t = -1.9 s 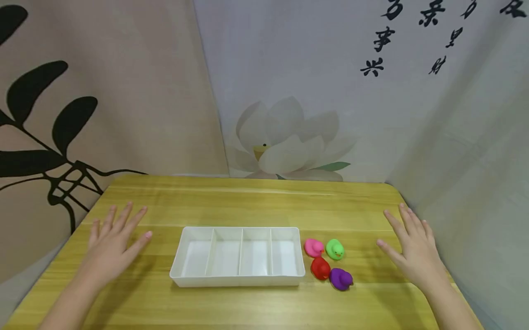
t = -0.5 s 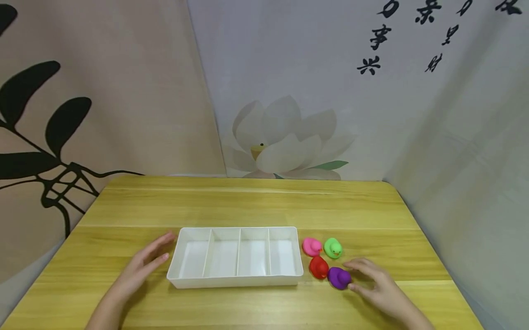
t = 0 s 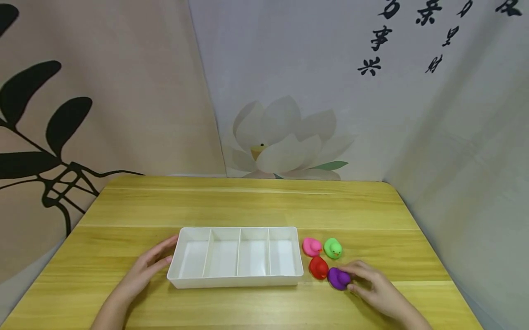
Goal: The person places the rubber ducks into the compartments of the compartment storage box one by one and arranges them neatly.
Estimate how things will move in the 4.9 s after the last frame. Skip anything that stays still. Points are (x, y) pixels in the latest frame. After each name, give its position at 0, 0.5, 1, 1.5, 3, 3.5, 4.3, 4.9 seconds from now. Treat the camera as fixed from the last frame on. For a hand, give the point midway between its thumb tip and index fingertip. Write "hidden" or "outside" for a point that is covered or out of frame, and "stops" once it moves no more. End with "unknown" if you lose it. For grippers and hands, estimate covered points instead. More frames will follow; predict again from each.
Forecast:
purple rubber duck: (339, 279) (337, 278) (338, 271) (333, 259) (254, 234) (228, 236) (205, 241) (196, 245)
right hand: (338, 278) (336, 279) (337, 274) (333, 261) (249, 237) (223, 238) (199, 244) (191, 249)

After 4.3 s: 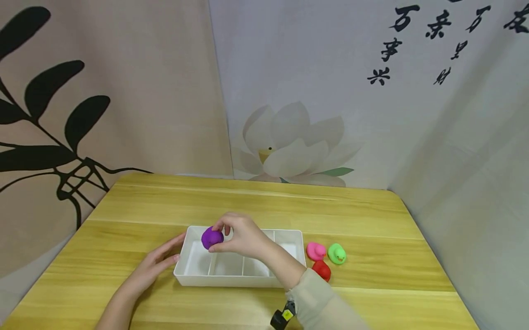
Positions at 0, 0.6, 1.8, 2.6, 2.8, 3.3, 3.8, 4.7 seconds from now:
purple rubber duck: (212, 239) (204, 243) (197, 253) (199, 256) (198, 256) (199, 257) stops
right hand: (207, 242) (198, 247) (192, 255) (189, 256) (187, 255) (189, 258) stops

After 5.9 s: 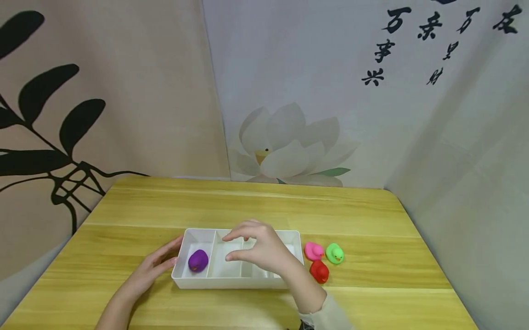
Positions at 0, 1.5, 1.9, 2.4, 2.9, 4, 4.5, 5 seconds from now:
red rubber duck: (319, 271) (319, 271) (319, 271) (319, 271) (319, 271) (321, 259) (308, 251) (286, 243)
right hand: (220, 249) (316, 268) (318, 271) (317, 271) (317, 271) (319, 262) (306, 253) (281, 245)

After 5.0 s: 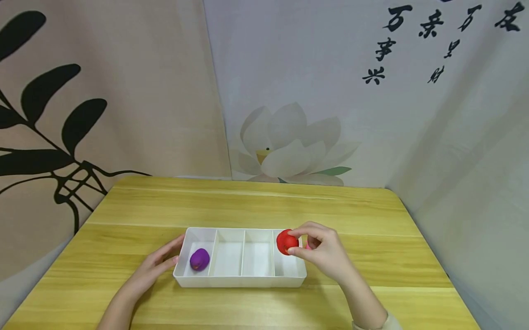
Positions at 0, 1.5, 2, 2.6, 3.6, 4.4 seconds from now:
red rubber duck: (288, 242) (233, 249) (230, 253) (229, 258) stops
right hand: (283, 244) (226, 250) (223, 254) (221, 258) (222, 257) (252, 250)

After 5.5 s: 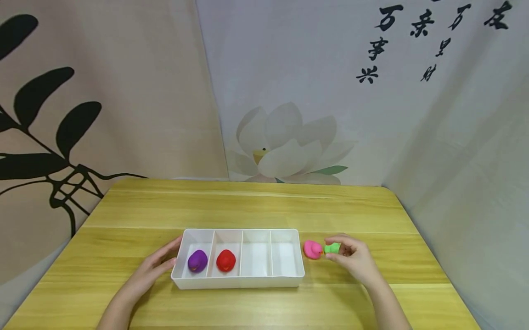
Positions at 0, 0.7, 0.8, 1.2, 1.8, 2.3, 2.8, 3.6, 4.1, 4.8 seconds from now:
green rubber duck: (332, 249) (332, 249) (332, 249) (333, 251) (335, 249) (335, 245) (323, 242) (289, 243) (271, 246) (259, 252)
right hand: (320, 249) (333, 249) (333, 250) (331, 250) (332, 249) (334, 246) (322, 244) (287, 245) (265, 247) (253, 253)

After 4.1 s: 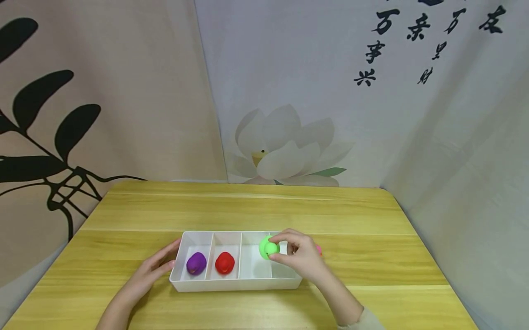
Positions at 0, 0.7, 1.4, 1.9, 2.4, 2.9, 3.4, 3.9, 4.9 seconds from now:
green rubber duck: (269, 247) (258, 254) (255, 260) stops
right hand: (264, 249) (252, 255) (249, 259) (249, 261) (249, 258) (270, 250) (300, 245) (313, 248) (310, 250)

